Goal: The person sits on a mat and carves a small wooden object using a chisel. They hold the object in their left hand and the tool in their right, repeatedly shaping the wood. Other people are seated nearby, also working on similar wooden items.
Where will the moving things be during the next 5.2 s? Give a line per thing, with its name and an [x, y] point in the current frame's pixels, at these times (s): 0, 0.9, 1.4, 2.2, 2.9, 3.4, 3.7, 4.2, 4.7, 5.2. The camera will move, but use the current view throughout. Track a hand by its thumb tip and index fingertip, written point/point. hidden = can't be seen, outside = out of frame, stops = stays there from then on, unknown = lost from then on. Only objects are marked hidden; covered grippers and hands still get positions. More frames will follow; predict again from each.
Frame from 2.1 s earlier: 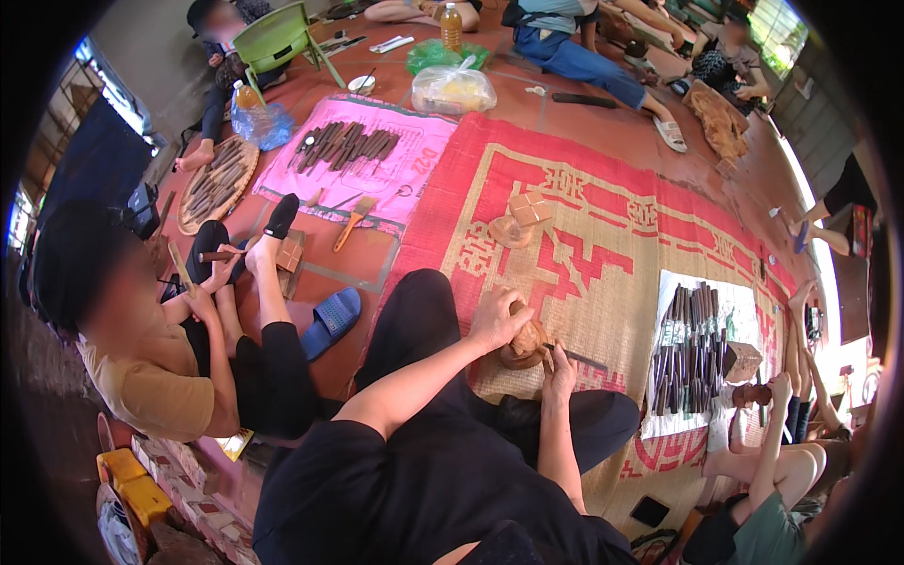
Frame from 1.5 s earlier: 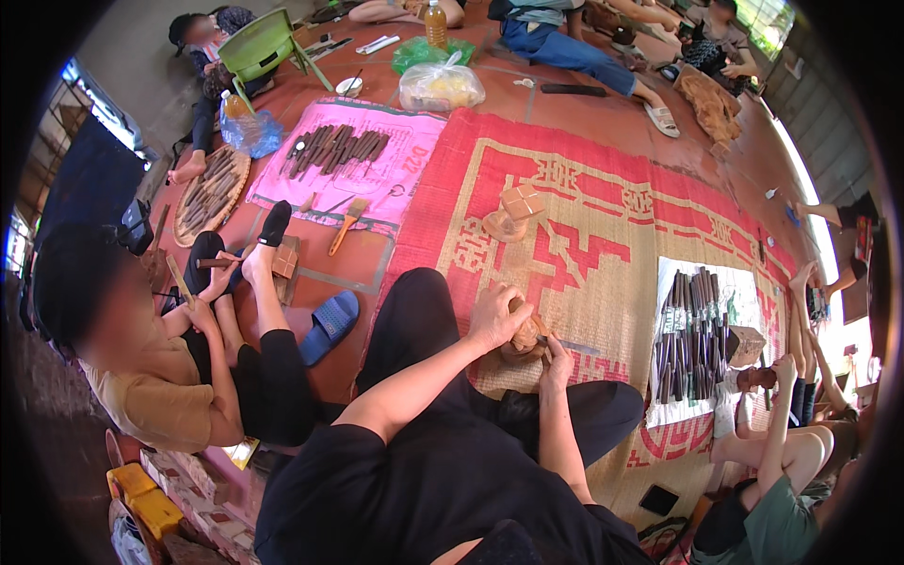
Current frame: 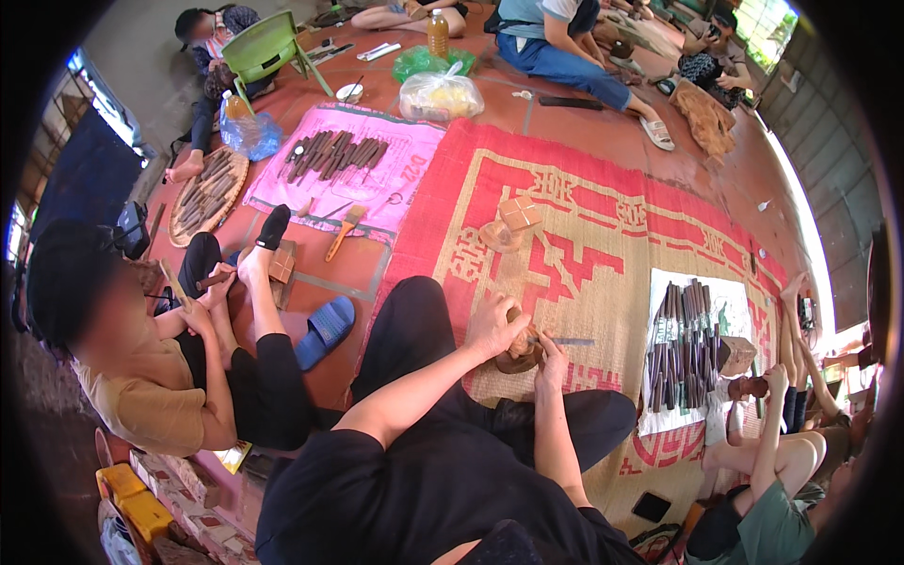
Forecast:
flat dark metal chisel: [564, 340] [574, 350] [557, 360] [570, 365] [574, 353] [568, 349] [569, 346] [574, 346] [583, 352] [574, 345]
left hand: [526, 318]/[516, 312] [523, 327]/[514, 320] [491, 314]/[488, 309] [492, 337]/[489, 312] [510, 334]/[504, 317] [508, 341]/[504, 324] [508, 346]/[505, 328] [508, 355]/[506, 336] [508, 361]/[507, 344] [507, 362]/[507, 345]
right hand: [543, 338]/[546, 332] [552, 345]/[556, 344] [538, 358]/[540, 358] [547, 357]/[550, 358] [550, 344]/[551, 344] [545, 344]/[544, 343] [543, 343]/[542, 340] [547, 346]/[547, 344] [559, 348]/[557, 348] [548, 346]/[545, 343]

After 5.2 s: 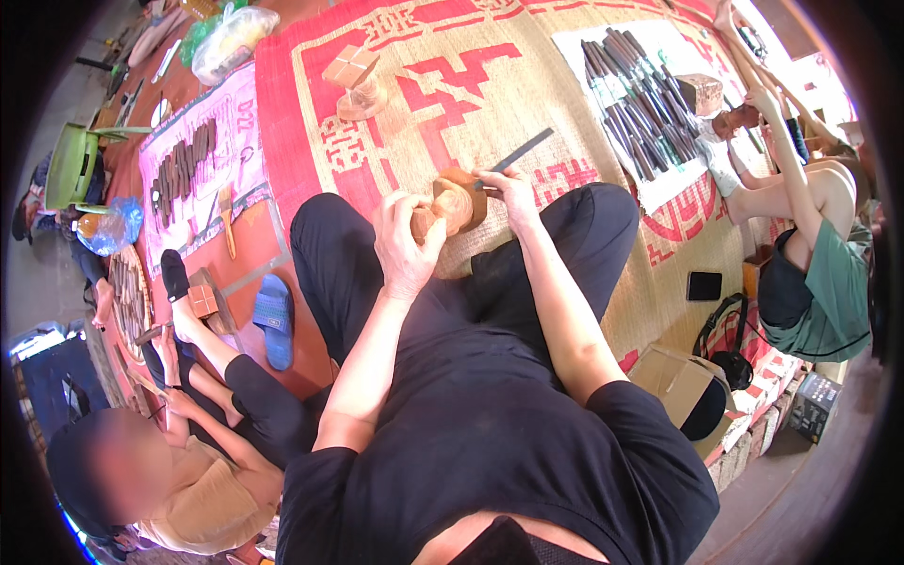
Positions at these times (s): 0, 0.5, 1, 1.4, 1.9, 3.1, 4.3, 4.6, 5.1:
flat dark metal chisel: [514, 155] [515, 159] [537, 152] [534, 155] [522, 152] [534, 152] [557, 167] [529, 163] [527, 171]
left hand: [440, 220]/[425, 203] [450, 227]/[436, 206] [453, 226]/[439, 207] [454, 227]/[438, 206] [457, 228]/[441, 207] [466, 233]/[450, 210] [448, 240]/[437, 218] [453, 242]/[443, 218] [453, 247]/[443, 223]
right hand: [485, 173]/[481, 172] [487, 179]/[484, 176] [507, 167]/[508, 164] [505, 166]/[505, 163] [497, 169]/[498, 166] [505, 167]/[507, 163] [524, 166]/[525, 166] [498, 175]/[499, 178] [493, 189]/[492, 184]

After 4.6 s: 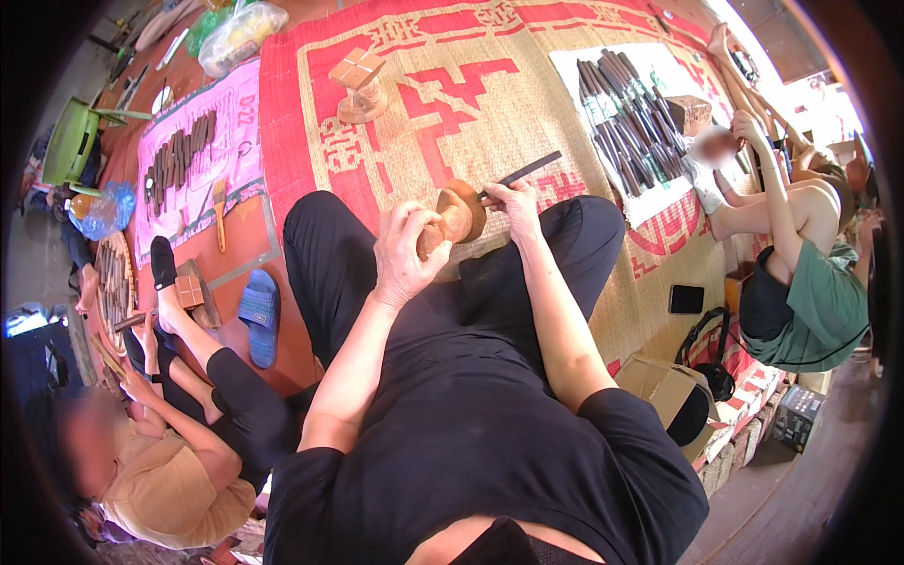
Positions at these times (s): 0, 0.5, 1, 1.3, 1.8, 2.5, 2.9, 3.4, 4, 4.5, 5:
left hand: [445, 244]/[436, 220] [444, 249]/[436, 224] [448, 247]/[440, 222] [448, 247]/[440, 221] [446, 246]/[439, 222] [450, 250]/[445, 226] [454, 251]/[450, 227] [457, 256]/[452, 230] [460, 262]/[458, 236] stops

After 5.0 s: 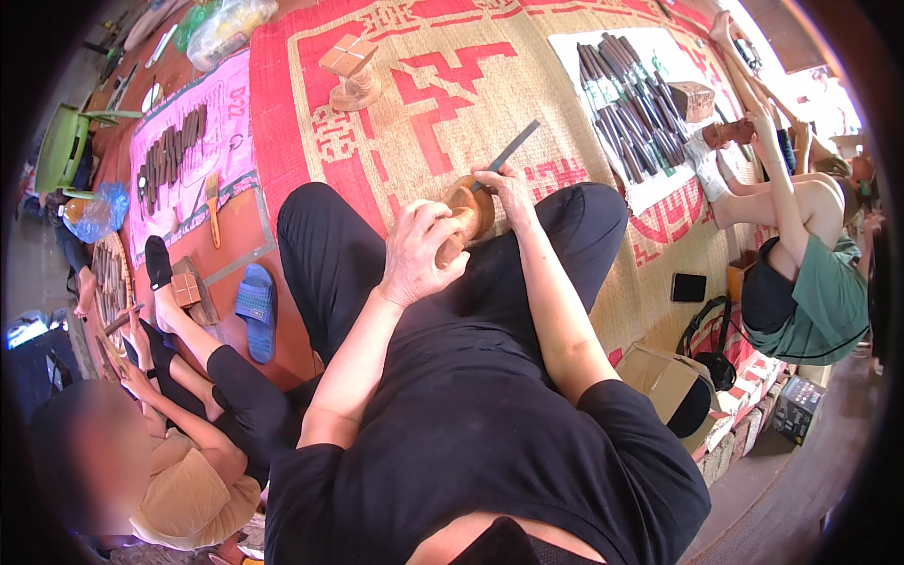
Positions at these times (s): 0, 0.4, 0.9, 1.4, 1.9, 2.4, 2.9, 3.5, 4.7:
small carved wooden figurine: [465, 218] [464, 217] [467, 220] [470, 214] [470, 219] [476, 225] [481, 228] [466, 217] [462, 211]
flat dark metal chisel: [507, 153] [505, 152] [528, 146] [510, 148] [496, 150] [480, 143] [486, 146] [516, 140] [517, 155]
left hand: [460, 254]/[458, 229] [460, 254]/[458, 229] [464, 261]/[464, 235] [464, 261]/[462, 236] [465, 260]/[463, 236] [463, 260]/[464, 238] [466, 265]/[471, 242] [463, 258]/[459, 233] [453, 246]/[448, 222]
right hand: [483, 171]/[481, 168] [480, 174]/[478, 173] [497, 163]/[497, 161] [483, 170]/[479, 167] [475, 174]/[472, 174] [465, 175]/[468, 176] [471, 175]/[477, 177] [495, 162]/[493, 162] [482, 178]/[485, 178]

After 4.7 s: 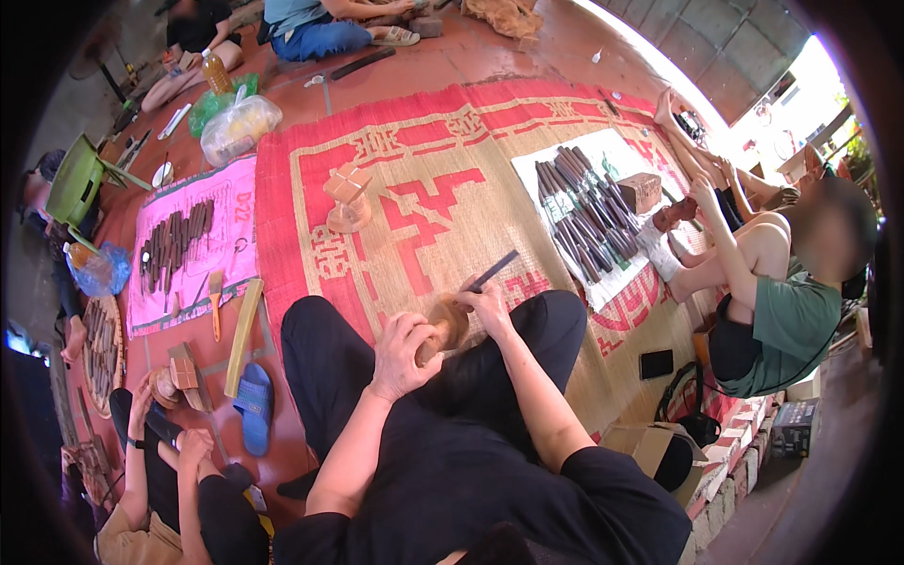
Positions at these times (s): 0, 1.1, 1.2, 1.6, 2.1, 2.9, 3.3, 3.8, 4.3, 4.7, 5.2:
flat dark metal chisel: [487, 274] [487, 273] [501, 270] [497, 269] [489, 267] [482, 269] [481, 268] [493, 263] [486, 264] [481, 258] [464, 264]
right hand: [458, 296]/[461, 296] [464, 289]/[464, 289] [475, 284]/[477, 285] [469, 282]/[469, 280] [465, 284]/[464, 280] [460, 292]/[458, 287] [462, 289]/[459, 284] [470, 281]/[469, 276] [466, 281]/[464, 278] [461, 282]/[458, 278] [453, 291]/[449, 289]

